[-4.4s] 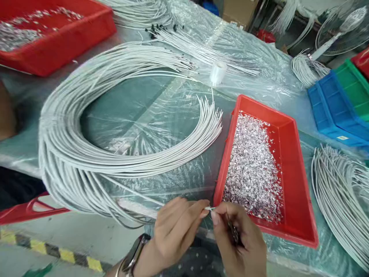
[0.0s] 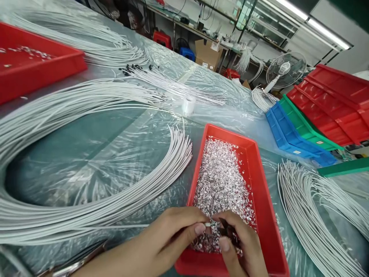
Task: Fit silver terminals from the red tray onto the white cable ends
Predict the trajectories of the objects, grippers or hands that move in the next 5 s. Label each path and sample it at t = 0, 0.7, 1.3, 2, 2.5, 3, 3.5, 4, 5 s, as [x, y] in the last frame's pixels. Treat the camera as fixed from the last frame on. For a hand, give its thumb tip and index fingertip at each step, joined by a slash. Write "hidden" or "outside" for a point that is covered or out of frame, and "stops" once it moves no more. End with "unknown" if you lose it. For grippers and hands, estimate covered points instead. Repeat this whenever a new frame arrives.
small dark thread snips: [229, 232] [219, 235] [218, 237] [220, 240] [220, 241] [227, 237] [234, 239] [234, 236] [235, 232]
white cable: [121, 226] [120, 225] [124, 223] [130, 220] [126, 225] [119, 230] [122, 232] [127, 230] [126, 232]
left hand: [203, 224]/[208, 240] [207, 233]/[205, 252] [203, 234]/[212, 245] [200, 236]/[216, 235] [198, 238]/[210, 246] [198, 231]/[207, 240] [197, 232]/[207, 243] [197, 234]/[214, 234] [195, 236]/[209, 229]
right hand: [219, 237]/[212, 220] [213, 242]/[210, 223] [213, 246]/[209, 225] [212, 249]/[205, 227] [210, 247]/[201, 234] [216, 239]/[207, 229] [208, 242]/[212, 241] [210, 237]/[212, 238] [209, 233]/[211, 240]

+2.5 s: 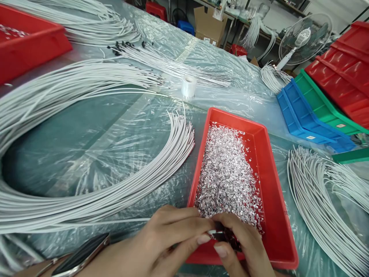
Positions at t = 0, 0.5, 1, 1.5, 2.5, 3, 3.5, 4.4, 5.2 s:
small dark thread snips: [227, 236] [236, 232] [243, 234] [243, 231] [244, 225] [240, 218] [239, 218] [237, 218] [236, 219]
white cable: [121, 220] [113, 226] [118, 227] [121, 226] [124, 226] [121, 233] [123, 237] [125, 233] [129, 233]
left hand: [202, 233]/[216, 240] [202, 226]/[213, 235] [201, 227]/[213, 237] [201, 229]/[220, 229] [199, 232]/[215, 222] [201, 227]/[216, 232] [204, 221]/[205, 239] [199, 222]/[211, 223] [200, 225]/[210, 232]
right hand: [216, 245]/[206, 228] [223, 235]/[213, 222] [214, 235]/[218, 236] [216, 231]/[218, 232] [214, 225]/[217, 232] [211, 224]/[217, 230] [210, 223]/[212, 227] [210, 223]/[215, 228] [210, 227]/[223, 231]

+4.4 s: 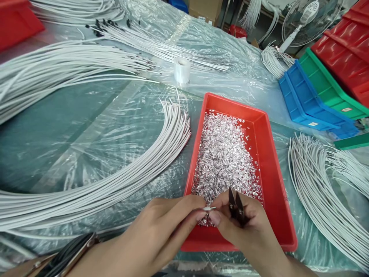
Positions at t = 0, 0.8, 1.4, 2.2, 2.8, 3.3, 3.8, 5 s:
white cable: [111, 229] [115, 229] [119, 228] [122, 229] [119, 231] [118, 231] [117, 235] [119, 236]
left hand: [194, 213]/[208, 214] [196, 217]/[207, 222] [200, 213]/[207, 225] [196, 218]/[203, 232] [193, 217]/[205, 218] [197, 220]/[207, 218] [190, 220]/[200, 226] [188, 224]/[194, 235]
right hand: [207, 213]/[212, 218] [207, 217]/[220, 222] [207, 219]/[221, 221] [205, 220]/[219, 223] [208, 216]/[211, 212] [205, 216]/[211, 217] [201, 218]/[215, 218] [202, 217]/[212, 221]

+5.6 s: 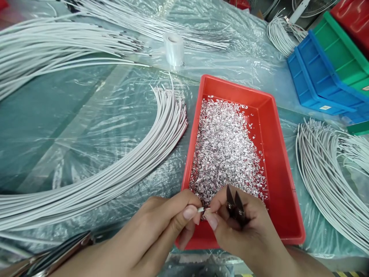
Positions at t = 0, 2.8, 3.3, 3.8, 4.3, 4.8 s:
small dark thread snips: [235, 207] hidden hidden outside [262, 197] [243, 209]
white cable: hidden hidden hidden [189, 133] [47, 260] [63, 250]
left hand: [188, 220]/[189, 239] [143, 242]/[141, 231] [168, 200]/[176, 192] [189, 152]/[185, 144] [214, 199]/[210, 204] [211, 199]/[200, 231]

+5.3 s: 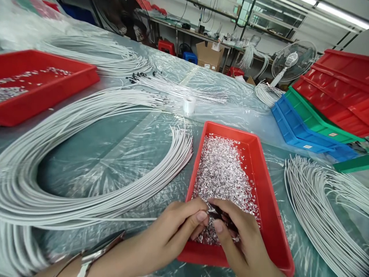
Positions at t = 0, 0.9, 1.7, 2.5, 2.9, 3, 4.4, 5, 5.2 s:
small dark thread snips: [223, 218] [224, 225] [239, 235] [233, 240] [234, 240] [234, 240] [245, 231] [239, 236] [238, 237]
white cable: [127, 219] [134, 215] [139, 217] [139, 216] [141, 218] [143, 218] [147, 214] [142, 215] [143, 216]
left hand: [205, 212]/[196, 235] [206, 222]/[208, 239] [207, 225]/[201, 241] [210, 231]/[205, 246] [211, 235]/[212, 246] [210, 236]/[213, 248] [208, 225]/[210, 240] [210, 220]/[206, 244] [209, 220]/[206, 243]
right hand: [215, 223]/[207, 204] [214, 230]/[205, 212] [222, 231]/[217, 219] [224, 239]/[219, 235] [226, 247]/[223, 245] [230, 247]/[224, 245] [222, 229]/[222, 227] [219, 226]/[218, 227] [219, 227]/[217, 228]

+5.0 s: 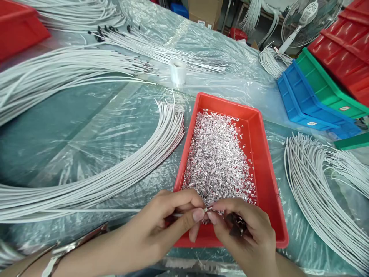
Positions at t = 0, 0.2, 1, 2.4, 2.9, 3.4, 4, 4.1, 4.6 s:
small dark thread snips: [236, 225] [235, 227] [234, 229] [270, 190] hidden hidden [263, 195] [259, 193] [255, 193]
white cable: [110, 210] [111, 210] [114, 210] [56, 243] [60, 255] hidden hidden hidden hidden
left hand: [202, 208]/[198, 233] [201, 208]/[198, 232] [200, 210]/[198, 232] outside [120, 254]/[132, 251] [64, 232]/[86, 211] [118, 200]/[122, 204] [118, 198]/[119, 205] [141, 202]/[144, 210]
right hand: [213, 213]/[212, 216] [213, 214]/[210, 218] [210, 214]/[213, 221] [249, 180]/[263, 199] unknown

